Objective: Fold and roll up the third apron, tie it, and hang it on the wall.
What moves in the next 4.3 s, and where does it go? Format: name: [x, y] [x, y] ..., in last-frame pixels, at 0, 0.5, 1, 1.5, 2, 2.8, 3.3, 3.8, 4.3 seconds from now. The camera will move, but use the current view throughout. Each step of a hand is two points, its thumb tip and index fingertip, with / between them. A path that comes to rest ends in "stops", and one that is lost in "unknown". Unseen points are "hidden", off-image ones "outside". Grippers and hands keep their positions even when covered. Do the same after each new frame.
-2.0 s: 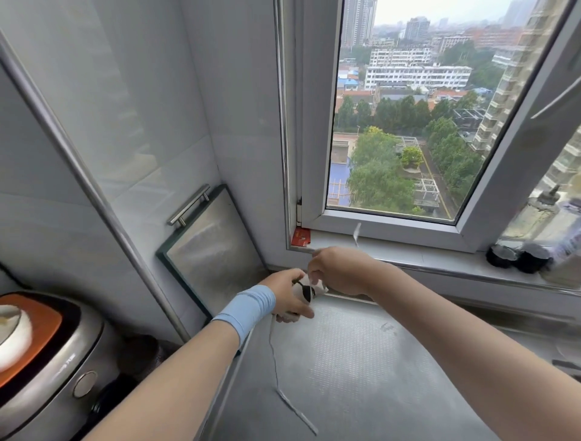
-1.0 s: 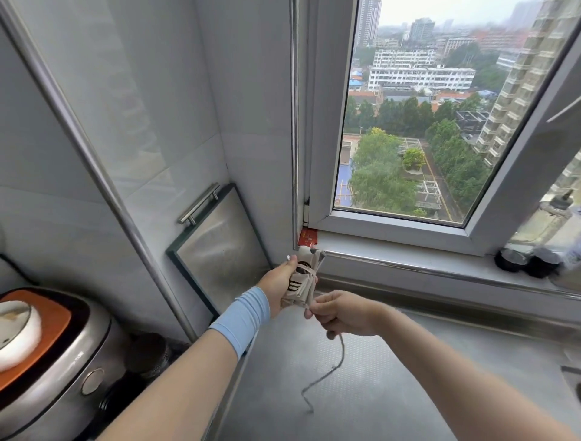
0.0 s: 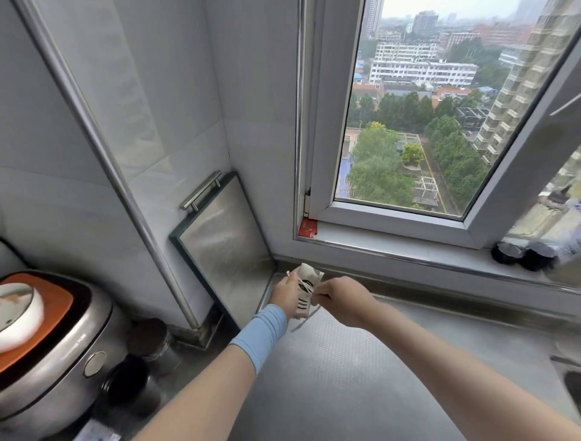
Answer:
rolled white apron with black print: [306, 289] [328, 298] [332, 340] [331, 381] [338, 391] [343, 398] [340, 397] [336, 399] [336, 390]
left hand: [294, 271]/[304, 278] [325, 284]/[330, 287] [324, 333]/[327, 331] [328, 364]/[325, 380] [330, 368]/[330, 382] [342, 379]/[339, 394] [330, 377]/[338, 377] [339, 383]/[341, 395] [322, 375]/[329, 375]
right hand: [316, 296]/[315, 307] [342, 284]/[326, 297] [328, 328]/[324, 322] [332, 373]/[333, 352] [340, 373]/[345, 372] [343, 370]/[349, 378] [343, 383]/[351, 388] [338, 377]/[342, 386] [332, 371]/[334, 384]

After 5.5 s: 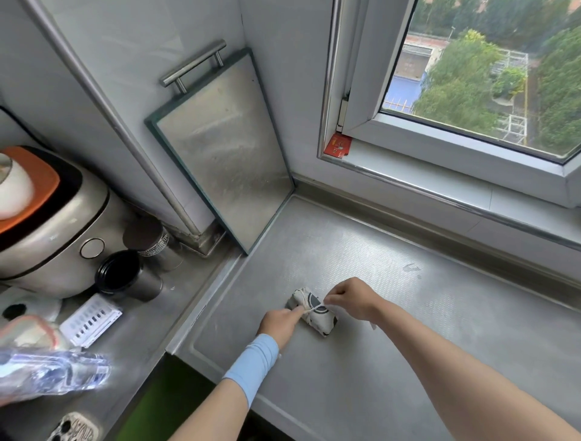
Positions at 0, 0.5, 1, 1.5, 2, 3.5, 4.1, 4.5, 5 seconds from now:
rolled white apron with black print: [314, 312] [315, 310] [322, 309] [323, 309] [320, 306] [321, 301] [317, 305] [316, 306] [313, 303]
left hand: [301, 308]/[288, 324] [304, 304]/[300, 317] [324, 299]/[323, 304] [331, 286]/[334, 292] [324, 285]/[324, 288] [317, 294]/[317, 301] [321, 290]/[324, 298] [308, 291]/[312, 299] [294, 298]/[299, 307]
right hand: [328, 301]/[329, 307] [328, 301]/[329, 307] [332, 303]/[336, 311] [329, 286]/[328, 282] [329, 285]/[331, 291] [317, 309]/[329, 294] [322, 302]/[322, 301] [328, 301]/[331, 306] [334, 298]/[338, 306]

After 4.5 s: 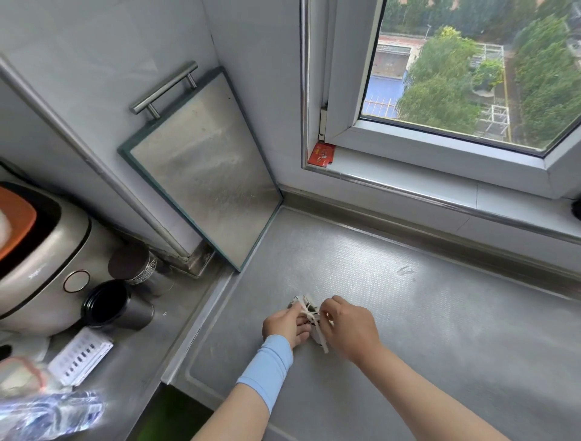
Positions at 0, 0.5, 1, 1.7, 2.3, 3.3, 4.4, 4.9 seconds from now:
rolled white apron with black print: [311, 320] [309, 317] [311, 318] [313, 323] [285, 300] outside hidden hidden
left hand: [302, 306]/[308, 313] [289, 314]/[295, 323] [286, 314]/[296, 320] [293, 323]/[297, 311] [279, 310]/[288, 285] unknown
right hand: [324, 315]/[326, 320] [330, 310]/[334, 318] [340, 323]/[335, 328] [323, 311]/[310, 291] [288, 312]/[295, 291] unknown

